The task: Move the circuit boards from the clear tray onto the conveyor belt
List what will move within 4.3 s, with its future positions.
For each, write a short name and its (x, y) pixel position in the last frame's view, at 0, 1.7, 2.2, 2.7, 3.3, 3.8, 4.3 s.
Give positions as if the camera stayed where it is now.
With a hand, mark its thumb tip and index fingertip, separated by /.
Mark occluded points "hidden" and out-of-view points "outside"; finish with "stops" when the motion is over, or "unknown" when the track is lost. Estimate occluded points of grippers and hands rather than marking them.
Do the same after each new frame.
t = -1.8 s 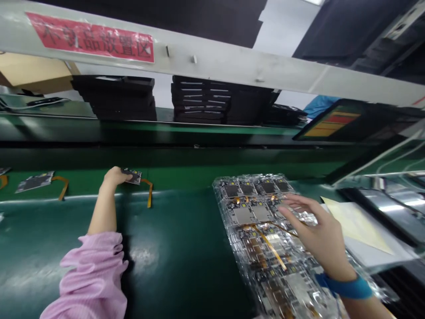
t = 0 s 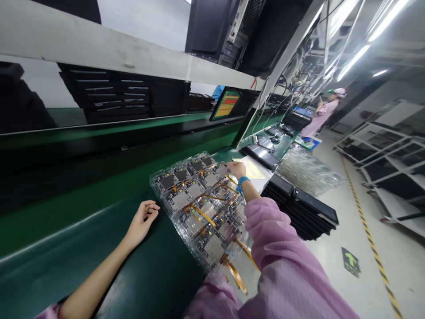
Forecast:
circuit board with orange ribbon: hidden outside outside (73, 197) (178, 235) (198, 220) (193, 220)
left hand: (156, 209)/(154, 204) outside (2, 228)/outside (72, 206)/(59, 207) (172, 234)/(164, 237) (147, 202)/(145, 204) (119, 195)/(119, 194)

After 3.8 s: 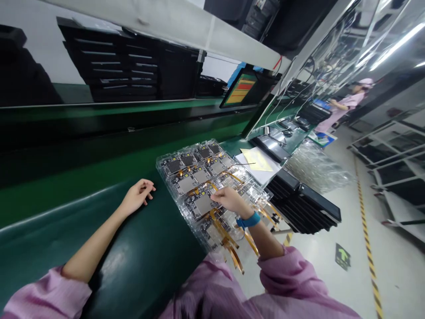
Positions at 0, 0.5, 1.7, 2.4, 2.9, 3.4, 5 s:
circuit board with orange ribbon: hidden hidden (65, 156) (232, 188) (224, 193) (216, 196) (218, 194)
left hand: (155, 184)/(152, 186) (127, 175)/(127, 175) (84, 162)/(75, 160) (216, 192)/(216, 187) (198, 195)/(210, 176) (199, 195)/(210, 174) (21, 184)/outside
right hand: (209, 196)/(221, 203) (209, 194)/(216, 200) (214, 197)/(211, 198) (245, 178)/(244, 185) (229, 183)/(235, 193) (219, 188)/(224, 193) unknown

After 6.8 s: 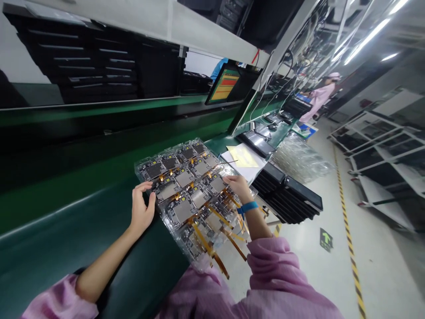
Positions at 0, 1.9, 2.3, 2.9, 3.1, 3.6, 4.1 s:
circuit board with orange ribbon: hidden hidden (94, 161) (181, 212) (229, 171) (232, 173) (227, 173)
right hand: (222, 177)/(222, 181) (229, 187)/(223, 184) (213, 192)/(206, 192) (197, 194)/(196, 200) (235, 162)/(231, 166) (239, 167)/(238, 169) (234, 168)/(234, 170)

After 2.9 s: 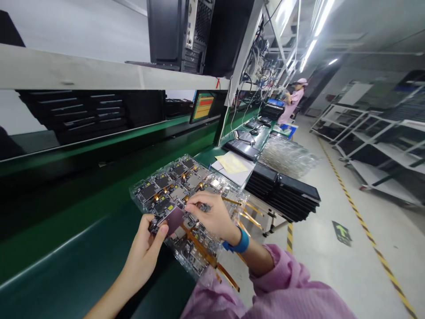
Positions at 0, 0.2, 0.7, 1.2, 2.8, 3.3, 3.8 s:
circuit board with orange ribbon: (169, 220) (209, 178) (221, 181) (218, 182) hidden hidden (213, 184)
circuit board with orange ribbon: hidden hidden hidden hidden outside outside (38, 210)
left hand: (166, 224)/(163, 222) (155, 214)/(152, 208) (138, 213)/(135, 211) (137, 213)/(136, 211) outside outside (23, 220)/(13, 226)
right hand: (184, 203)/(186, 210) (217, 169)/(215, 174) (228, 174)/(227, 176) (224, 176)/(224, 178) unknown

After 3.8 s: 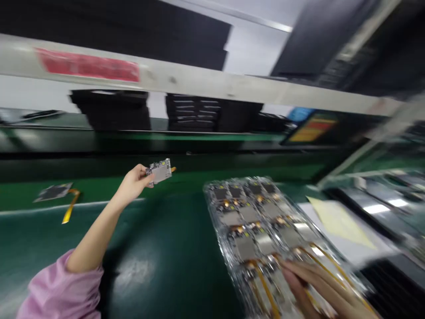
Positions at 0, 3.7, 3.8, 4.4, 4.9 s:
circuit board with orange ribbon: (158, 172) (263, 304) stops
circuit board with orange ribbon: (53, 192) (206, 216) (266, 262) (324, 307) (296, 291)
left hand: (153, 175)/(148, 175) (195, 206)/(185, 195) (240, 247)/(226, 233) (246, 281)/(249, 277) outside

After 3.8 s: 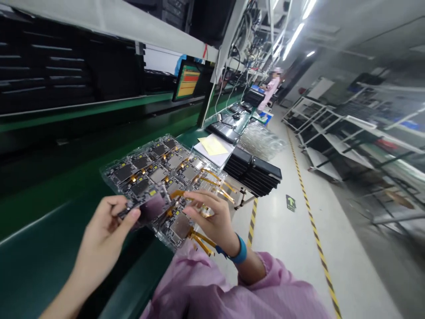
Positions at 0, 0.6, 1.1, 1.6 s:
circuit board with orange ribbon: (149, 208) (202, 200) (195, 199) (191, 202)
left hand: (137, 208)/(126, 204) (160, 224)/(163, 219) (176, 253)/(179, 243) (176, 252)/(179, 243)
right hand: (185, 207)/(185, 195) (207, 187)/(208, 192) (200, 188)/(202, 194) (196, 193)/(197, 194)

